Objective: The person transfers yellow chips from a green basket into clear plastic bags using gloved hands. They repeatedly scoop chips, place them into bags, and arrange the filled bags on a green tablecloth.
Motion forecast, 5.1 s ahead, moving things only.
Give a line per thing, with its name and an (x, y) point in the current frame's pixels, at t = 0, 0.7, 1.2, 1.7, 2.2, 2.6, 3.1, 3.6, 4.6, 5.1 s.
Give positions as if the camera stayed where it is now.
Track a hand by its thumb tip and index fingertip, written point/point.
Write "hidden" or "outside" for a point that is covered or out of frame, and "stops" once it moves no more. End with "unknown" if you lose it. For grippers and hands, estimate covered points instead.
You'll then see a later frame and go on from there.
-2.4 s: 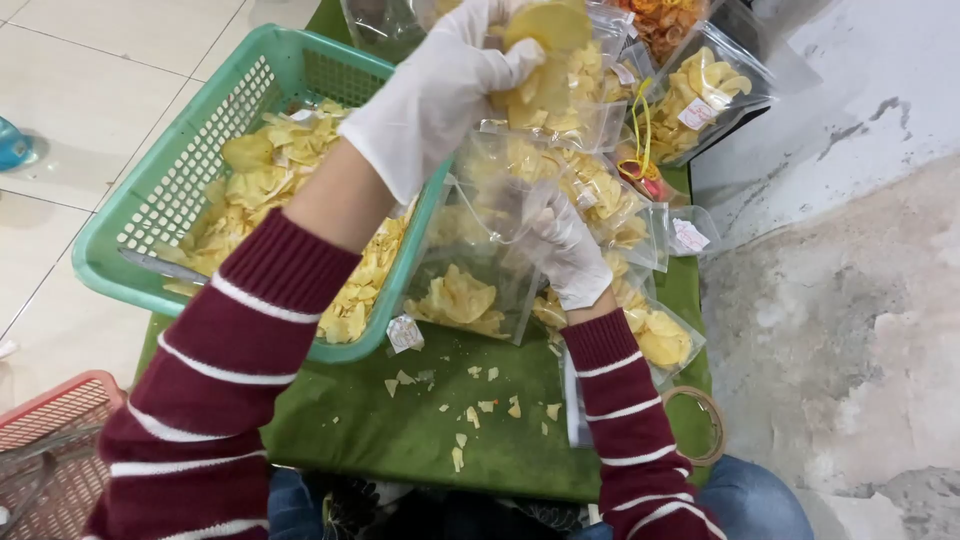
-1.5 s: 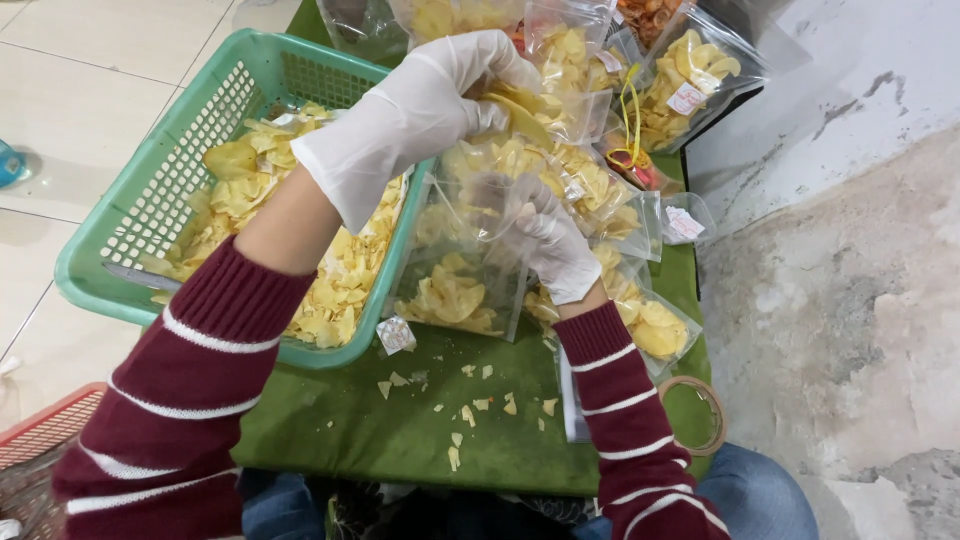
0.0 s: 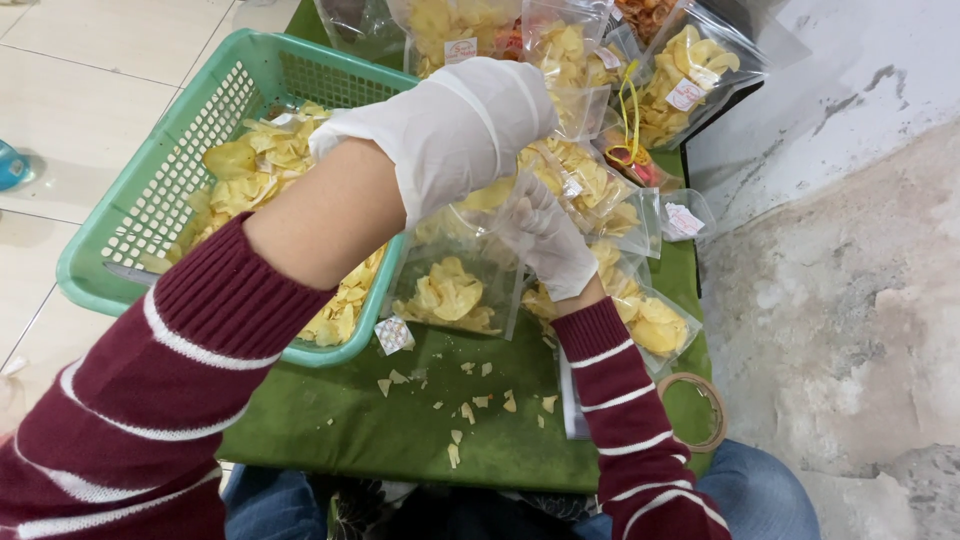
clear plastic zip bag of chips: (462, 266) (461, 266) (462, 265) (469, 246) (458, 256) (461, 250) stops
left hand: (495, 172)/(511, 153) (488, 179)/(500, 170) (483, 190)/(529, 144) (440, 58)/(427, 42) (219, 149)/(220, 144) (219, 149)/(231, 153) (516, 114)/(508, 83) (350, 161)/(342, 147) (329, 341)/(355, 273) (316, 297)/(346, 228)
right hand: (520, 203)/(516, 211) (519, 207)/(510, 194) (518, 208)/(498, 187) (537, 218)/(531, 216) (519, 210)/(515, 211) (520, 205)/(517, 207) (525, 203)/(513, 205) (524, 204)/(520, 211) (524, 194)/(522, 202) (524, 190)/(516, 195)

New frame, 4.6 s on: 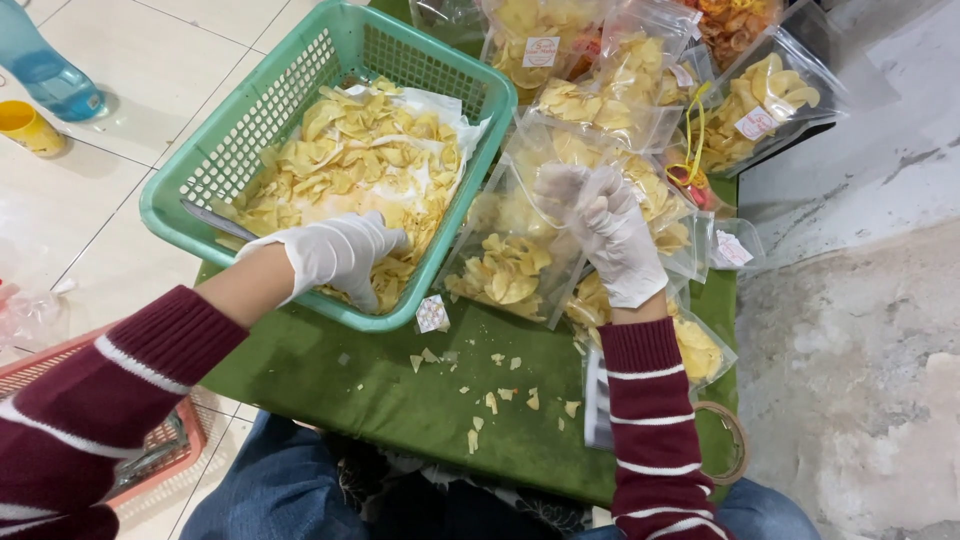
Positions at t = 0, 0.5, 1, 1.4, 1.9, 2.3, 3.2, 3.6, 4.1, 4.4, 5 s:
handful of yellow chips: hidden hidden (419, 98) (596, 66) (608, 76) (548, 174) hidden hidden hidden hidden hidden
handful of yellow chips: hidden hidden hidden hidden hidden hidden hidden hidden (369, 192) (507, 59) hidden
left hand: (370, 315)/(403, 253) (363, 270)/(400, 208) (420, 131)/(443, 100) (597, 111)/(614, 76) (604, 110)/(629, 71) (588, 153)/(599, 108) (373, 312)/(403, 257) (369, 319)/(392, 275) (380, 211)/(391, 190) (508, 95)/(479, 85) (560, 138)/(576, 121)

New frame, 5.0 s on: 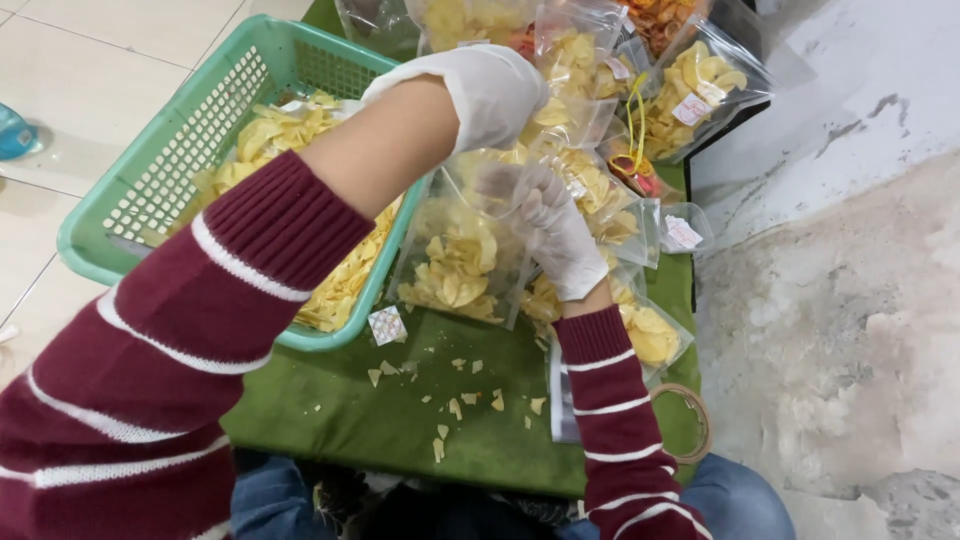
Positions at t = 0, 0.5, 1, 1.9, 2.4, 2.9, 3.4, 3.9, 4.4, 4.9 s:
handful of yellow chips: hidden hidden hidden hidden hidden (318, 73) (499, 139) hidden hidden hidden
left hand: (494, 137)/(510, 120) (526, 156)/(531, 148) (508, 185)/(512, 167) (411, 108)/(399, 79) (254, 193)/(266, 152) (331, 64)/(333, 44) (522, 54)/(517, 55) (367, 244)/(402, 195) (401, 202)/(405, 185) (371, 204)/(369, 189)
right hand: (532, 202)/(517, 203) (532, 202)/(519, 202) (530, 196)/(519, 193) (530, 192)/(520, 190) (534, 194)/(523, 198) (531, 196)/(523, 202) (527, 197)/(520, 197) (535, 188)/(521, 190) (540, 187)/(527, 188) (537, 180)/(526, 180)

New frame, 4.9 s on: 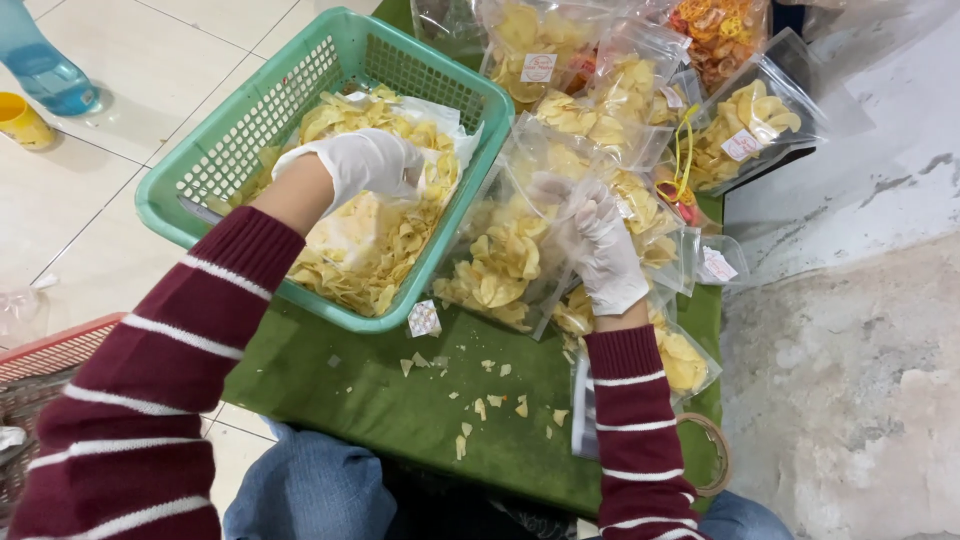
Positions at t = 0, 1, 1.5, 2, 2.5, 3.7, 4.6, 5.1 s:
handful of yellow chips: hidden hidden hidden (437, 104) (565, 143) hidden hidden hidden
left hand: (412, 201)/(411, 185) (329, 307)/(369, 281) (362, 291)/(382, 273) (451, 105)/(458, 111) (595, 138)/(591, 104) (373, 156)/(363, 107) (290, 155)/(294, 127) (398, 66)/(382, 90)
right hand: (589, 196)/(575, 194) (585, 197)/(576, 198) (584, 197)/(576, 198) (585, 203)/(572, 214) (587, 206)/(575, 213) (566, 204)/(558, 206) (588, 201)/(577, 209) (586, 203)/(563, 201)

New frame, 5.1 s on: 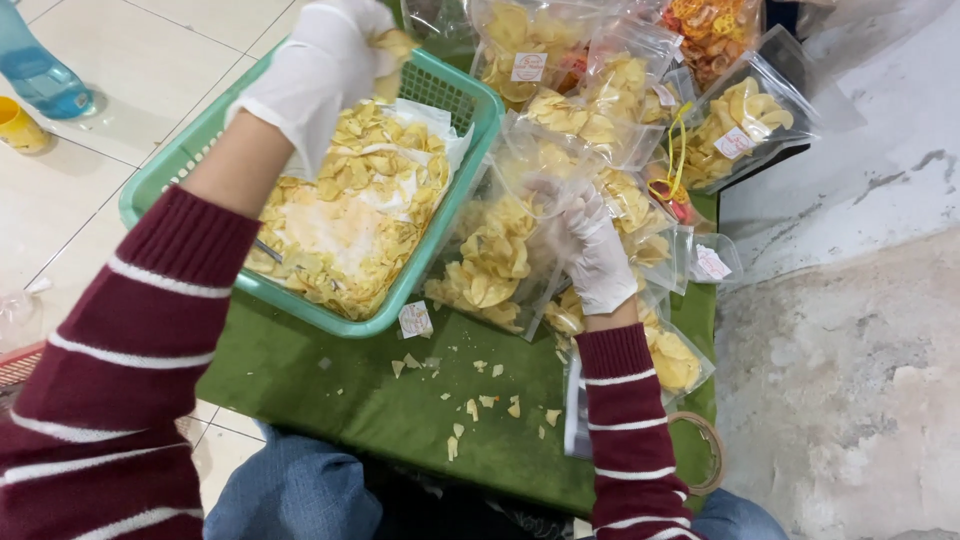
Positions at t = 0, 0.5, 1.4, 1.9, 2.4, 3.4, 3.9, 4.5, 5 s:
clear plastic zip bag of chips: (497, 245) (500, 248) (500, 244) (503, 245) (503, 246) (502, 251) (503, 250) (516, 258) (504, 264)
handful of yellow chips: (390, 63) (549, 157) hidden hidden hidden hidden hidden hidden hidden
handful of yellow chips: hidden hidden hidden hidden (314, 70) (581, 65) (556, 163) hidden hidden
left hand: (387, 66)/(371, 90) (574, 126)/(572, 90) (364, 139)/(352, 121) (327, 128)/(326, 108) (312, 62)/(305, 55) (568, 46)/(593, 27) (564, 124)/(585, 134) (502, 5)/(476, 53) (498, 225)/(505, 184)
right hand: (575, 203)/(552, 201) (573, 208)/(558, 206) (567, 192)/(555, 170) (571, 199)/(553, 173) (582, 194)/(555, 172) (574, 203)/(544, 176) (570, 205)/(562, 177) (577, 259)/(566, 256) (571, 246)/(575, 245)

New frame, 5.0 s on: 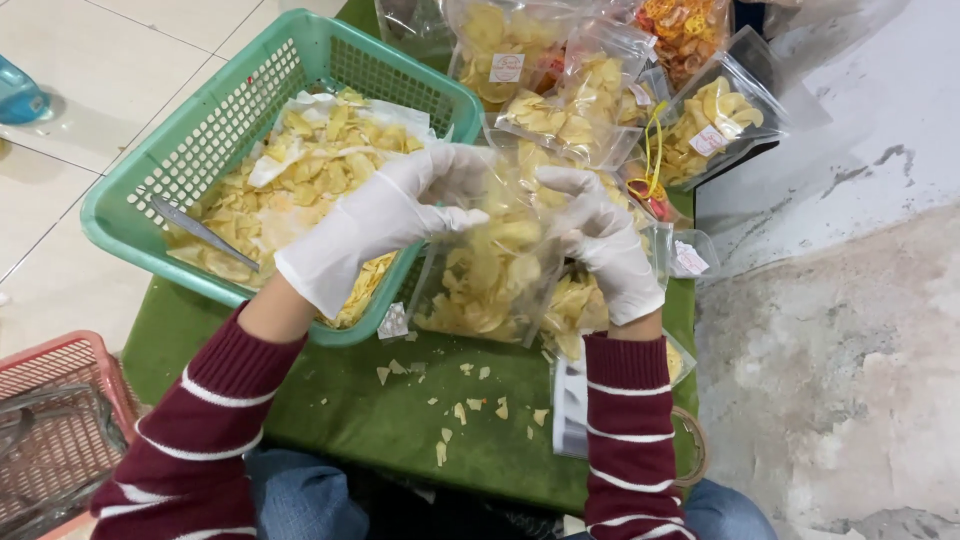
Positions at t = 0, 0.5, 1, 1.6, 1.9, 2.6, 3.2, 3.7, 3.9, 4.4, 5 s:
clear plastic zip bag of chips: (487, 262) (526, 220) (526, 219) (520, 261) (525, 244) (487, 255) (501, 253) (519, 247) (534, 246) (544, 266) (531, 271)
left hand: (481, 224)/(486, 183) (499, 204)/(507, 194) (484, 186)/(486, 175) (470, 232)/(467, 227) (454, 208)/(466, 218) (408, 232)/(415, 246) (410, 233)/(416, 250) (475, 250)/(469, 258) (468, 255)/(464, 266) (483, 268)/(480, 272) (476, 267)/(478, 272)
right hand: (554, 244)/(557, 242) (591, 208)/(601, 225) (591, 223)/(594, 221) (583, 293)/(599, 264) (566, 342)/(563, 324) (509, 349)/(503, 332) (506, 347)/(512, 334) (514, 341)/(525, 326) (513, 345)/(525, 333) (513, 355)/(539, 332) (534, 354)/(566, 334)

